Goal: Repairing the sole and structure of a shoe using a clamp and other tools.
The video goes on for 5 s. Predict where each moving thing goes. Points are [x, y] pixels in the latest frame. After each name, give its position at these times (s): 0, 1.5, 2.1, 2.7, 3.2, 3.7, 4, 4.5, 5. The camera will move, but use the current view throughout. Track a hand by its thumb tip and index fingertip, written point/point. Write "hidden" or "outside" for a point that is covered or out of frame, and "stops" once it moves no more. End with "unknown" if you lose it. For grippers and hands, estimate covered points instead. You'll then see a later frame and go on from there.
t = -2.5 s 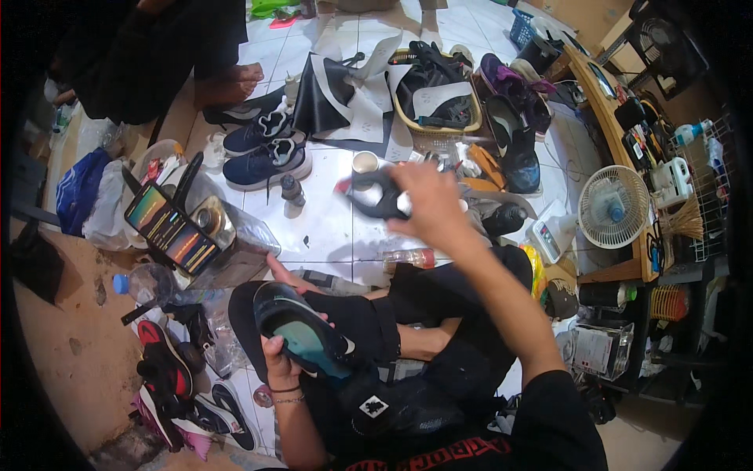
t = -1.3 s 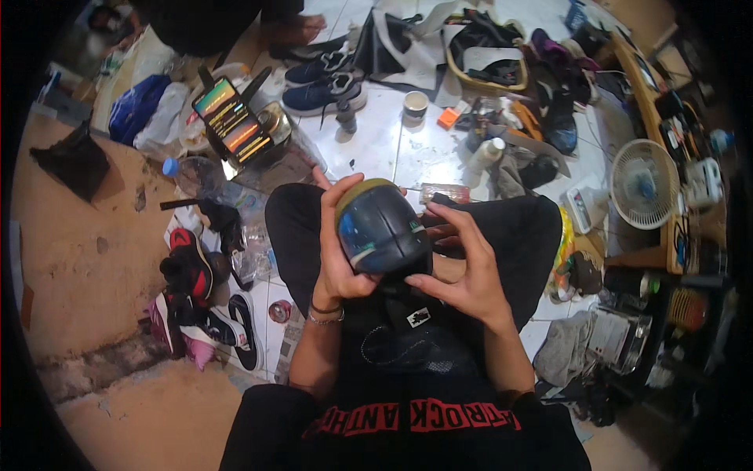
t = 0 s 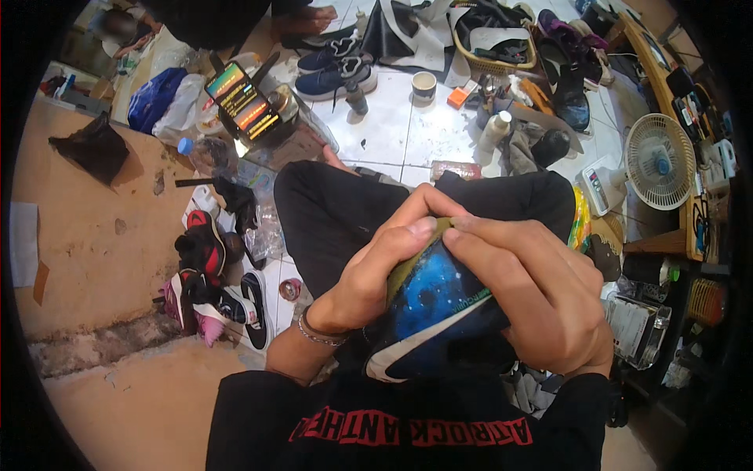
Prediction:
dark blue Nike shoe with teal insole: [433, 312] [440, 348] [445, 333] [457, 316] [465, 322] [470, 316] [476, 319] [470, 322] [442, 325]
left hand: [425, 225]/[467, 221] [425, 309]/[476, 261] [420, 275]/[472, 246] [433, 256]/[473, 216] [447, 261]/[481, 227] [443, 253]/[476, 220] [455, 262]/[483, 224] [452, 270]/[464, 216] [420, 273]/[426, 224]
right hand: [471, 277]/[464, 237] [470, 330]/[456, 310] [480, 305]/[464, 276] [477, 274]/[468, 247] [469, 275]/[480, 259] [466, 280]/[460, 245] [483, 289]/[468, 250] [471, 292]/[458, 244] [485, 282]/[485, 261]

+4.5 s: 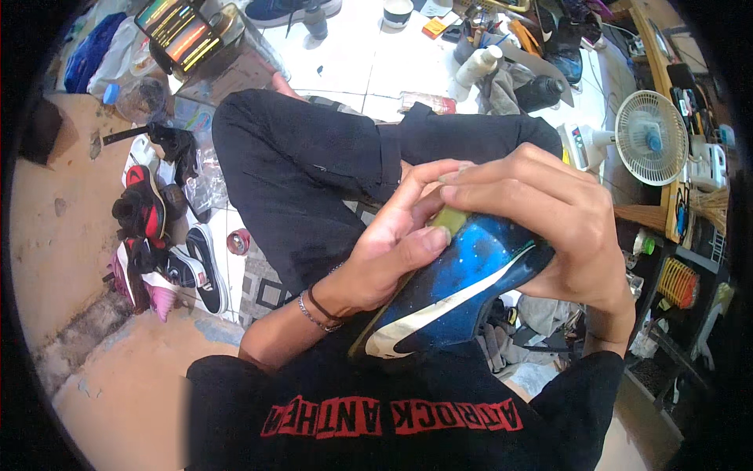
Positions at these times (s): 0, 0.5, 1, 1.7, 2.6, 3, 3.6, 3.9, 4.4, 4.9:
dark blue Nike shoe with teal insole: [456, 285] [415, 290] [363, 148] [376, 190] stops
gray cloth: hidden [594, 332] [546, 294] [550, 273] [521, 258] [535, 233] hidden hidden hidden hidden
left hand: [449, 230]/[457, 156] [406, 233]/[403, 163] [208, 112]/[288, 49] [271, 222]/[256, 178] [465, 242]/[478, 221] [442, 150]/[437, 129] unknown
right hand: [473, 259]/[464, 197] [489, 246]/[494, 221] [565, 265]/[572, 262] [568, 267]/[575, 268] [565, 270]/[589, 245] [594, 210]/[602, 192] unknown

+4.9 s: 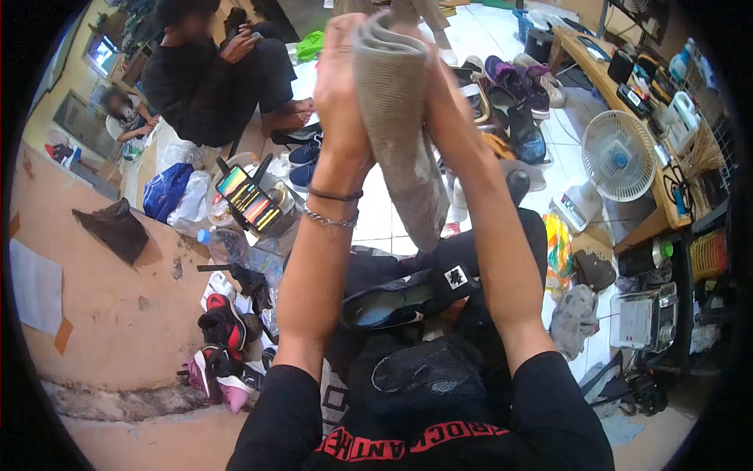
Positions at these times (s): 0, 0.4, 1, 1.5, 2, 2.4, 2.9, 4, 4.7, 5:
gray cloth: [398, 124] [340, 193] [438, 206] [455, 211] [412, 214] [416, 241] [428, 214] [395, 236] [412, 247] [403, 300]
left hand: [361, 42]/[362, 24] [216, 140]/[259, 139] [449, 253]/[441, 170] [453, 262]/[445, 169] [390, 236]/[393, 213] [393, 249]/[397, 223] [413, 192]/[415, 178] [360, 223]/[362, 192] [346, 273]/[328, 246] [369, 317]/[363, 292]
right hand: [395, 67]/[391, 43] [404, 234]/[389, 222] [434, 220]/[434, 205] [476, 207]/[451, 177] [453, 209]/[436, 175] [409, 260]/[400, 211] [437, 225]/[422, 185] [401, 250]/[393, 201] [408, 276]/[426, 216] [406, 317]/[393, 291]

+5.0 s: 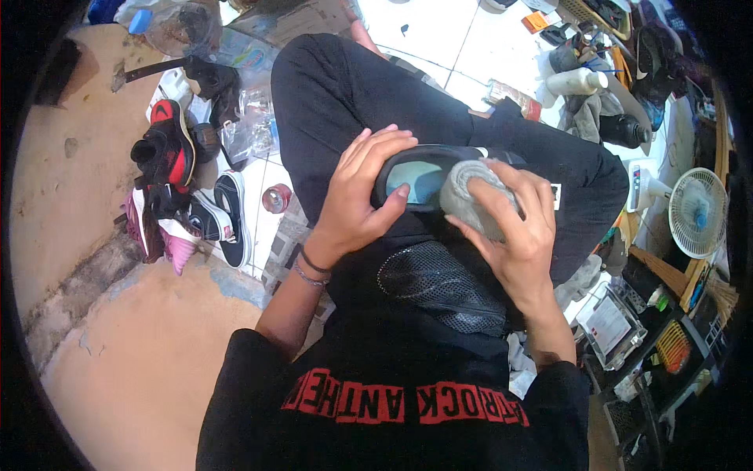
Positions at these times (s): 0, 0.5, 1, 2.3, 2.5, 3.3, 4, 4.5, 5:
dark blue Nike shoe with teal insole: [438, 179] [445, 167] [451, 160] [456, 189] [459, 192] [461, 192] [463, 171] [463, 166] [460, 164]
gray cloth: [476, 198] [433, 197] [418, 174] [418, 192] [418, 196] [407, 188] [427, 206] [428, 202] [422, 203]
left hand: [405, 190]/[410, 147] [408, 175]/[408, 141] [408, 176]/[409, 143] [408, 195]/[429, 182] [418, 232]/[434, 197] [385, 218]/[412, 139] [429, 222]/[414, 172] [423, 215]/[414, 165] [425, 218]/[412, 161]
right hand: [465, 219]/[475, 183] [446, 233]/[415, 182] [426, 194]/[424, 174] [426, 201]/[435, 171] [429, 197]/[440, 182] [428, 199]/[433, 175] [443, 198]/[450, 186] [413, 215]/[439, 176] [426, 198]/[434, 183]

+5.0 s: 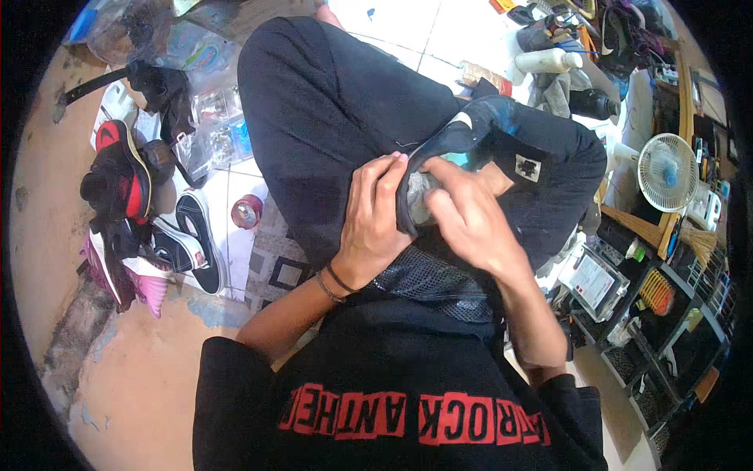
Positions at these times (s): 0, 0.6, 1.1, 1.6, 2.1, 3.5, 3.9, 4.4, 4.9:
dark blue Nike shoe with teal insole: [449, 151] [454, 149] [455, 135] [468, 130] [504, 58] [452, 54] [461, 63] [462, 54] [477, 67]
gray cloth: [421, 198] [426, 190] [417, 173] [422, 176] hidden hidden hidden hidden hidden
left hand: [417, 210]/[405, 154] [416, 206]/[410, 153] [421, 202]/[404, 145] [408, 244]/[412, 151] [468, 91]/[487, 77] [446, 75]/[464, 84] [453, 80]/[468, 88] [461, 79]/[471, 82] [481, 95]/[482, 85]
right hand: [428, 192]/[429, 174] [435, 190]/[439, 171] [413, 169]/[427, 171] [386, 192]/[423, 155] [468, 192]/[497, 139] [453, 157]/[476, 97] [449, 165]/[478, 107] [450, 162]/[477, 97] [461, 172]/[475, 101]

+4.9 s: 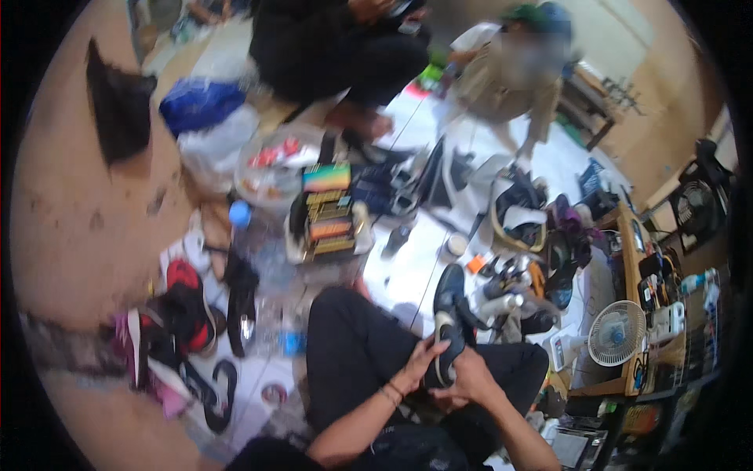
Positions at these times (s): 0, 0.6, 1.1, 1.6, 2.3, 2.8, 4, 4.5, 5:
dark blue Nike shoe with teal insole: [448, 323] [452, 319] [457, 328] [448, 316] [451, 317] [443, 313] [440, 318] [434, 306] [437, 311]
left hand: [448, 342]/[452, 333] [450, 341]/[455, 326] [457, 348]/[462, 333] [445, 332]/[457, 322] [446, 327]/[458, 321] [441, 325]/[452, 322] [435, 330]/[446, 334] [436, 326]/[441, 317] [439, 334]/[442, 324]
right hand: [434, 391]/[446, 345] [437, 390]/[452, 349] [439, 394]/[455, 362] [455, 356]/[461, 339] [444, 386]/[456, 339] [442, 380]/[453, 336] [433, 384]/[444, 351] [428, 375]/[452, 329] [429, 381]/[450, 344]

